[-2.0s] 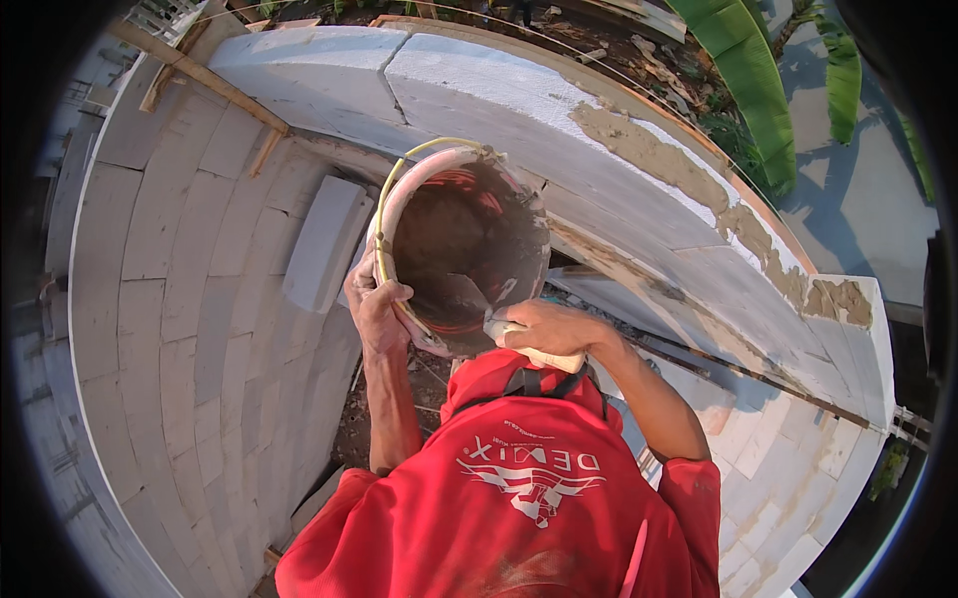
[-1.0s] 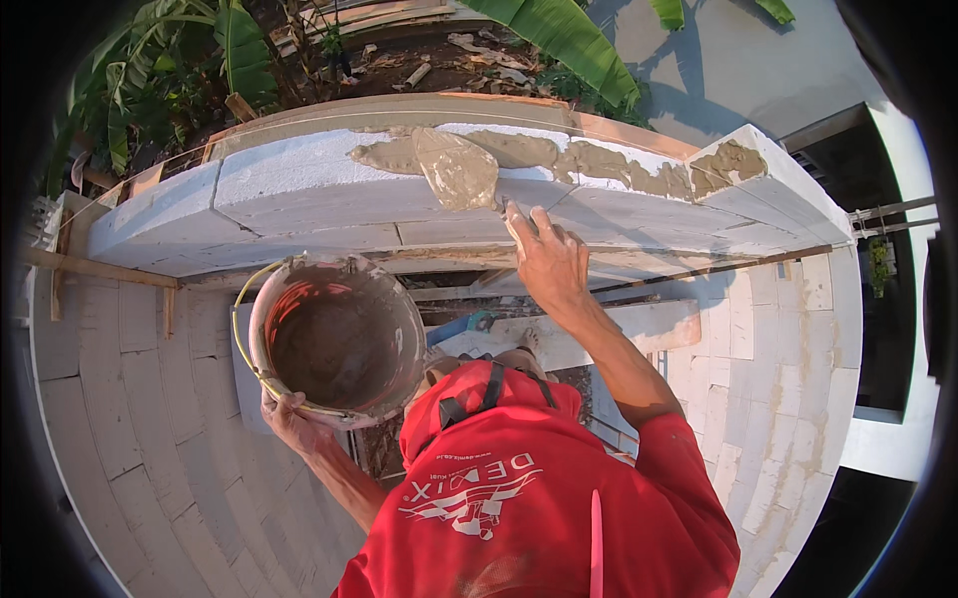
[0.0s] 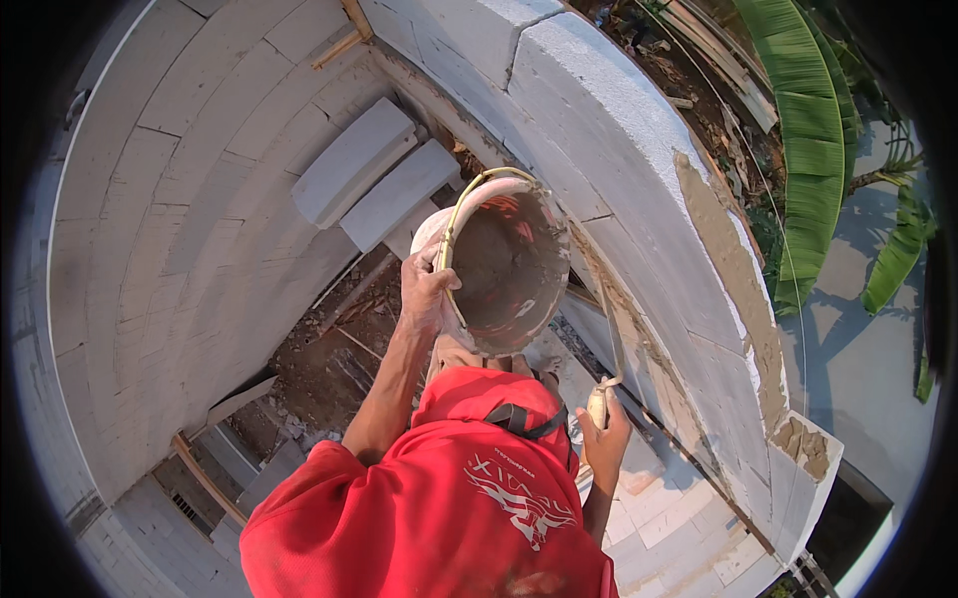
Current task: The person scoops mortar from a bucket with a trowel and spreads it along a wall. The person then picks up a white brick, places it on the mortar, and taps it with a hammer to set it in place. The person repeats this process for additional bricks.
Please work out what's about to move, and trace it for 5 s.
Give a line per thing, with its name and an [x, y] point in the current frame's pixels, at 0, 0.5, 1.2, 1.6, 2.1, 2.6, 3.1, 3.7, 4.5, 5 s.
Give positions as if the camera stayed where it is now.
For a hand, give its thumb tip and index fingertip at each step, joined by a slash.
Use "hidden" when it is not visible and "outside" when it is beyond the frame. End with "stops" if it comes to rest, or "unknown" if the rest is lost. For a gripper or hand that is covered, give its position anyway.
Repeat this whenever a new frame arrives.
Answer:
mortar bucket: [494, 266] [499, 309] [567, 345] [568, 390] [558, 385] [570, 375] [554, 368] stops
trowel: [609, 366] [588, 388] [567, 408] stops
left hand: [456, 283]/[461, 250] [474, 315]/[485, 285] [483, 328]/[477, 306] [436, 346]/[425, 336] [428, 355]/[420, 347] [412, 360]/[409, 357] [409, 406]/[409, 406] [379, 288]/[376, 292] [344, 243]/[351, 251] [344, 237]/[333, 237]
right hand: [581, 412]/[603, 391] [536, 270]/[543, 224] [565, 383]/[571, 377] [564, 406]/[570, 400] [563, 404]/[569, 394] [572, 402]/[577, 390] [578, 354]/[578, 348] [507, 256]/[510, 258] [442, 155]/[454, 147] [422, 173]/[396, 164]

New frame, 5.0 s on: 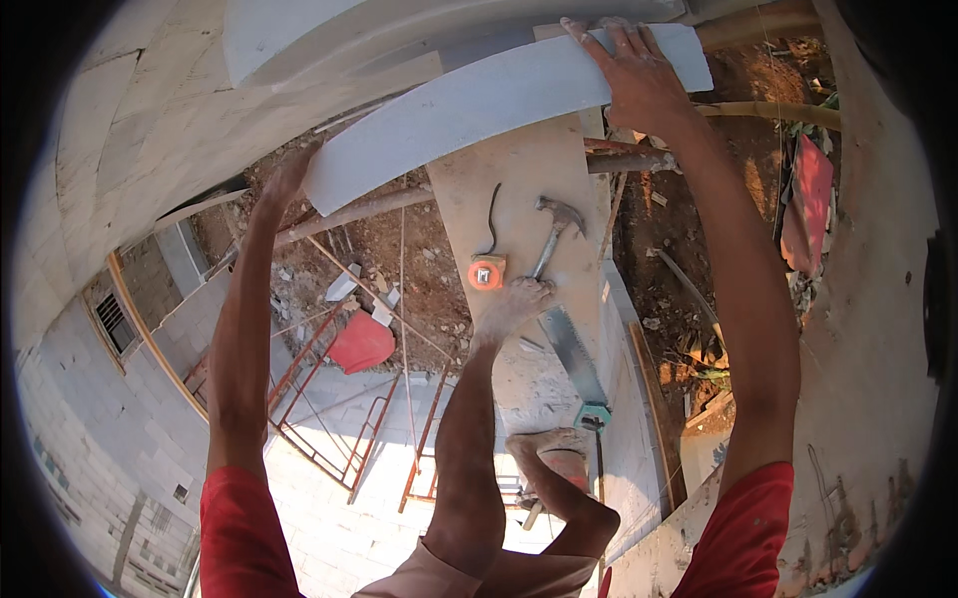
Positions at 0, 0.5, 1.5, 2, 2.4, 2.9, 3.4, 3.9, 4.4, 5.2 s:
white brick: [501, 102] [506, 156] hidden hidden hidden hidden hidden hidden hidden hidden
left hand: [328, 145]/[309, 127] [397, 205]/[427, 112] unknown
right hand: [620, 98]/[576, 30] [616, 186]/[615, 114] unknown

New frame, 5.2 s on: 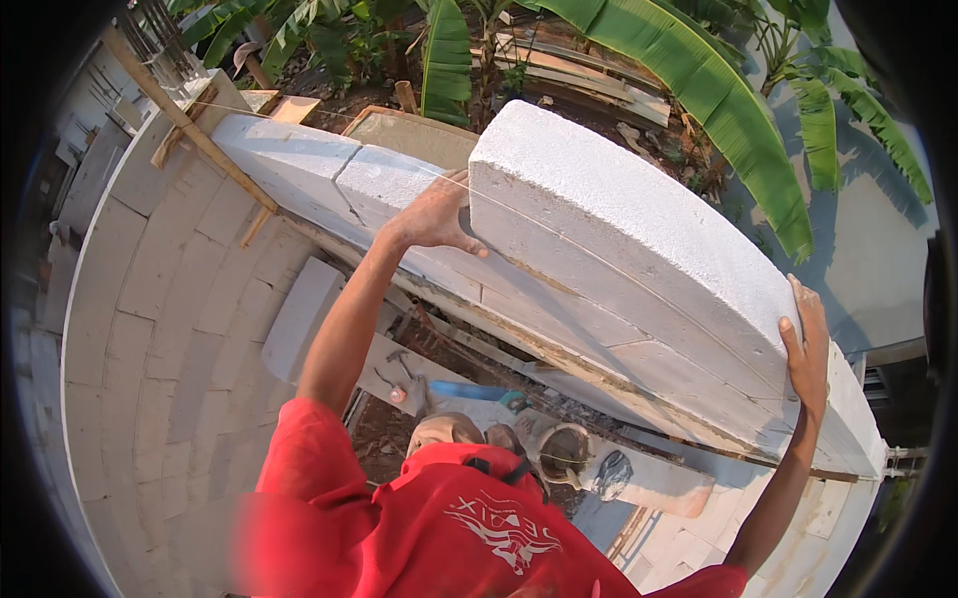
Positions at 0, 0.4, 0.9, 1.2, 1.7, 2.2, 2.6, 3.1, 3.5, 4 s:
white brick: [629, 254] [624, 250] [642, 265] [645, 273] [646, 273] [648, 274] [645, 263] stops
left hand: [481, 256]/[484, 188] [489, 267]/[502, 197] [464, 258]/[464, 227] [457, 249]/[447, 218] [459, 249]/[459, 215] [458, 244]/[455, 207] [449, 239]/[444, 209] [428, 220]/[430, 183] [460, 255]/[457, 195] [401, 393]/[392, 370]
right hand: [782, 318]/[792, 280] [782, 323]/[794, 283] [805, 309]/[804, 303] [799, 310]/[801, 313] [798, 304]/[801, 309] [805, 288]/[806, 270] [809, 280]/[803, 267] [635, 482]/[632, 476] [569, 480]/[565, 481] [554, 431]/[555, 434]

